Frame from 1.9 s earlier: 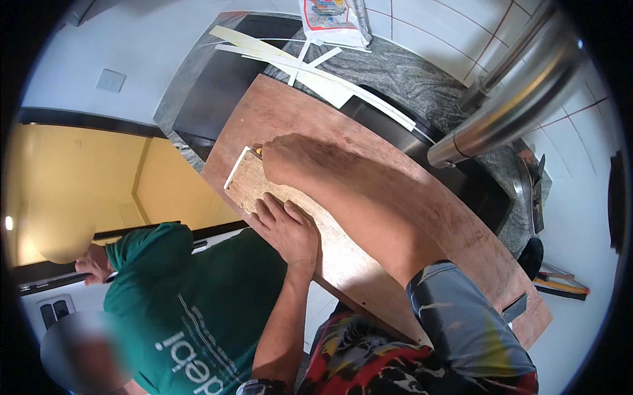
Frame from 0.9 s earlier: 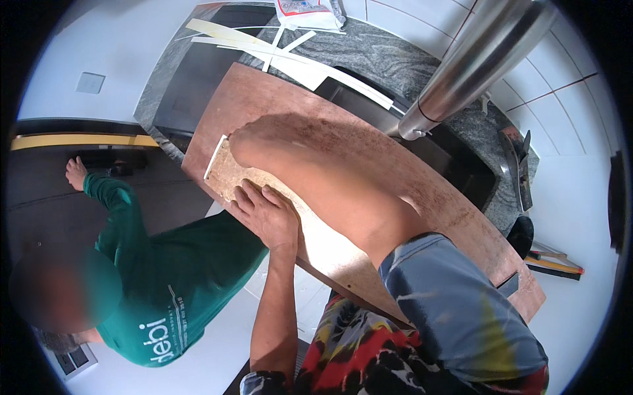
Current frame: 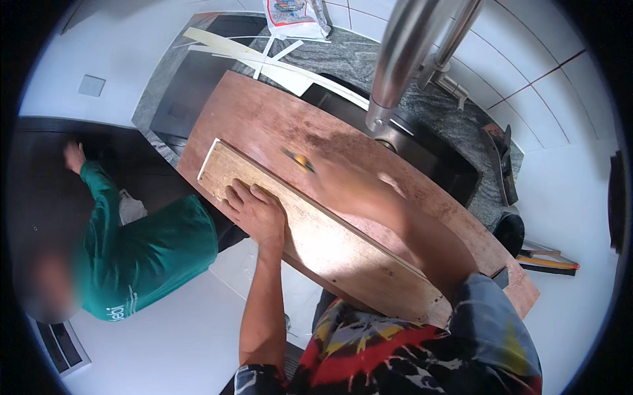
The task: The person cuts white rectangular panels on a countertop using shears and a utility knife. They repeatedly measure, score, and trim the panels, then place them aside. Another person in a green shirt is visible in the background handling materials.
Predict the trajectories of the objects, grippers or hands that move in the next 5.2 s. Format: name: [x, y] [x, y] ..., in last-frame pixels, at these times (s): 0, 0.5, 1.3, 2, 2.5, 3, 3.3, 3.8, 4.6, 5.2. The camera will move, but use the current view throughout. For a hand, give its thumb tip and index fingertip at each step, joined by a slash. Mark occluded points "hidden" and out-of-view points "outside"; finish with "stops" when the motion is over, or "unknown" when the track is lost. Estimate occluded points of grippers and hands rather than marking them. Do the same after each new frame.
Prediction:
yellow and black utility knife: [303, 162] [228, 138] [238, 146] [311, 171] [229, 138] [225, 139] hidden hidden [269, 145] [231, 139]
right hand: [308, 175]/[311, 171] [242, 145]/[240, 140] [262, 159]/[262, 153] [316, 180]/[319, 172] [242, 149]/[241, 145] [241, 151]/[241, 147] [238, 151]/[237, 147] [265, 167]/[264, 166] [282, 160]/[286, 158] [243, 150]/[242, 146]

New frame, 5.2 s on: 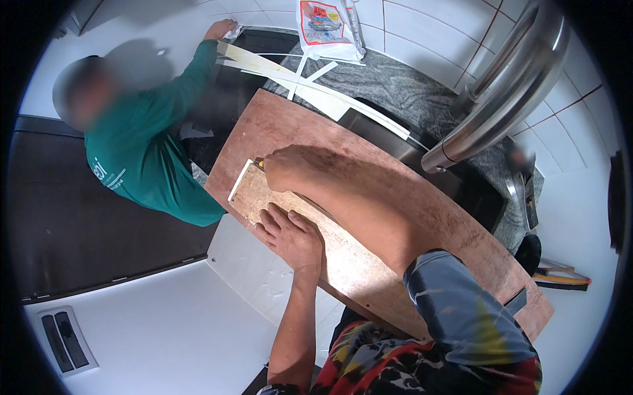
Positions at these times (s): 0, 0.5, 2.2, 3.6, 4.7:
wooden panel with white laminate face: [336, 257] [335, 257] [332, 256] [188, 256] [402, 241]
yellow and black utility knife: [261, 163] [257, 163] [474, 321] [394, 313] [437, 341]
long thin white laminate strip: hidden hidden [395, 259] [257, 305] [369, 371]
left hand: [291, 216]/[269, 207] [292, 216]/[269, 208] [258, 195]/[241, 188] [212, 267]/[171, 222] [330, 243]/[379, 236]
right hand: [275, 175]/[272, 170] [275, 175]/[273, 170] [480, 326]/[480, 320] [385, 320]/[395, 312] [432, 342]/[425, 338]

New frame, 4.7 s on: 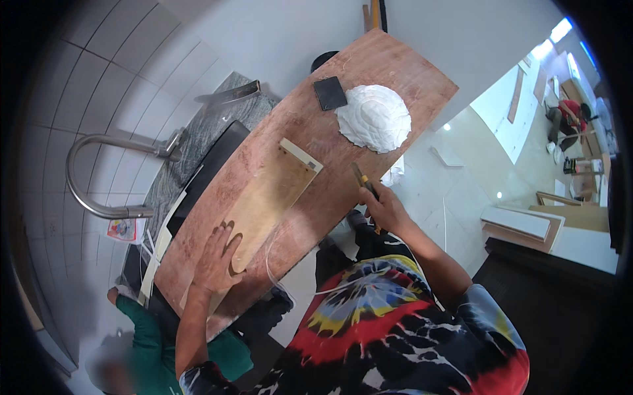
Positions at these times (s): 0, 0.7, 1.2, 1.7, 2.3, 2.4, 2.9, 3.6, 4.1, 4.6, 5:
wooden panel with white laminate face: [252, 217] [244, 229] [246, 227] [248, 228] [247, 229] [245, 227] [244, 225] [243, 228] stops
yellow and black utility knife: [367, 184] [298, 148] [292, 152] [302, 162] [324, 170] [311, 160] [292, 153] [326, 181] [305, 153] [291, 153] [310, 170]
left hand: [241, 274]/[237, 238] [279, 161]/[265, 153] stops
right hand: [361, 191]/[364, 197] [304, 159]/[305, 151] [303, 161]/[305, 157] [317, 175]/[317, 170] [329, 180]/[333, 174] [320, 171]/[323, 168] [304, 162]/[307, 161] [340, 193]/[339, 188] [310, 161]/[315, 156] [303, 162]/[303, 160] [323, 181]/[323, 181]

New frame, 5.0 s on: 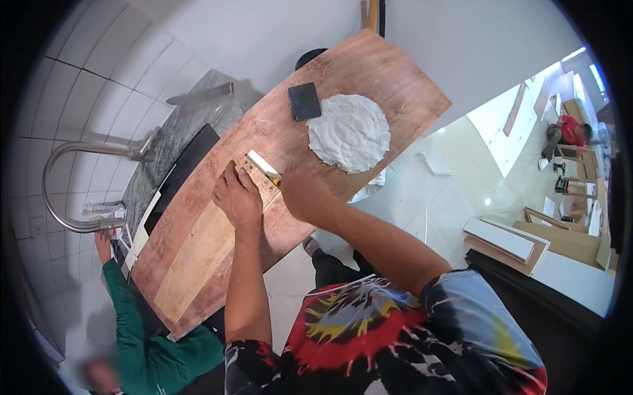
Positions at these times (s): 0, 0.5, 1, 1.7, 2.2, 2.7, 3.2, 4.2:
wooden panel with white laminate face: [206, 240] [209, 240] [208, 242] [210, 239] [203, 236] [209, 252] [205, 262] [208, 257]
yellow and black utility knife: [278, 182] [289, 159] [259, 160] [312, 198] [296, 148] [289, 154] [354, 188] [319, 199]
short white laminate offcut: [262, 165] [262, 165] [262, 165] [262, 165] [271, 155] [282, 141] [361, 145] [406, 212]
left hand: [243, 171]/[232, 162] [242, 171]/[230, 162] [244, 173]/[234, 164] [248, 168]/[235, 159] [247, 237]/[222, 190] [250, 245]/[231, 207] [261, 247]/[254, 236] [243, 265]/[234, 257]
right hand: [290, 195]/[291, 194] [294, 176]/[299, 168] [268, 172]/[270, 171] [316, 212]/[321, 206] [288, 169]/[300, 158] [288, 173]/[291, 158] [331, 195]/[338, 188] [321, 207]/[311, 198]

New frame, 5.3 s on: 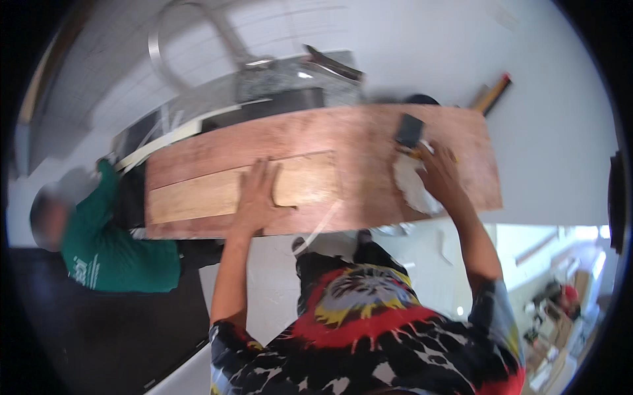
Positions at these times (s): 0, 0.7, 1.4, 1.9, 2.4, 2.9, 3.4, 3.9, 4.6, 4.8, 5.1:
wooden panel with white laminate face: [242, 192] [228, 195] [227, 198] [229, 220] [218, 132] [292, 223] [293, 222] [285, 223] [279, 212] [291, 218] [297, 216]
yellow and black utility knife: [425, 151] [440, 170] stops
metal hand plane: [332, 65] [332, 65] [332, 65] [332, 65] [332, 65] [332, 65] [332, 65] [329, 66] [377, 116] [410, 265] [401, 267]
long thin white laminate strip: [318, 229] [326, 250] hidden hidden [387, 309] stops
left hand: [294, 210]/[279, 162] [287, 220]/[292, 176] [266, 223]/[284, 185] [201, 240]/[201, 226] [208, 210]/[226, 193] [265, 219]/[266, 200] [281, 202]/[272, 167] [270, 253]/[288, 220] [264, 232]/[273, 206] [264, 225]/[273, 206] [276, 220]/[283, 199]
right hand: [418, 167]/[421, 153] [364, 234]/[365, 234] [316, 243]/[326, 232] [295, 267]/[305, 256] [261, 275]/[272, 263] [349, 255]/[346, 243] [338, 249]/[340, 252] [338, 87]/[348, 70] [356, 129]/[394, 132] [404, 258]/[413, 255] [406, 261]/[400, 253]

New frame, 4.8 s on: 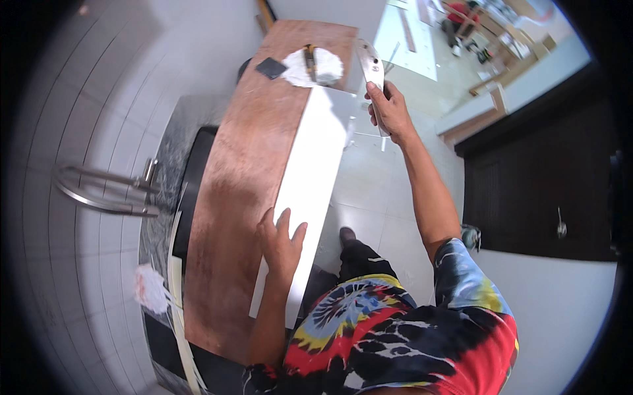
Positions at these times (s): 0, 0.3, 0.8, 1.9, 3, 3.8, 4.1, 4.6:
wooden panel with white laminate face: [305, 193] [304, 188] [304, 187] [304, 187] [308, 192] [303, 197] [305, 199] [312, 212]
metal hand plane: [375, 84] [378, 111] [363, 88] [362, 90] [323, 254] [321, 265] [329, 231] [350, 220]
left hand: [303, 228]/[287, 210] [301, 213]/[283, 197] [302, 215]/[284, 200] [302, 212]/[282, 198] [307, 192]/[284, 175] [310, 190]/[285, 175] [308, 186]/[284, 173] [314, 200]/[294, 185]
right hand: [368, 86]/[369, 89] [373, 105]/[366, 114] [355, 81]/[358, 94] [354, 85]/[357, 101] [309, 262]/[318, 255] [306, 277]/[317, 270] [310, 243]/[322, 241] [330, 216]/[335, 217]

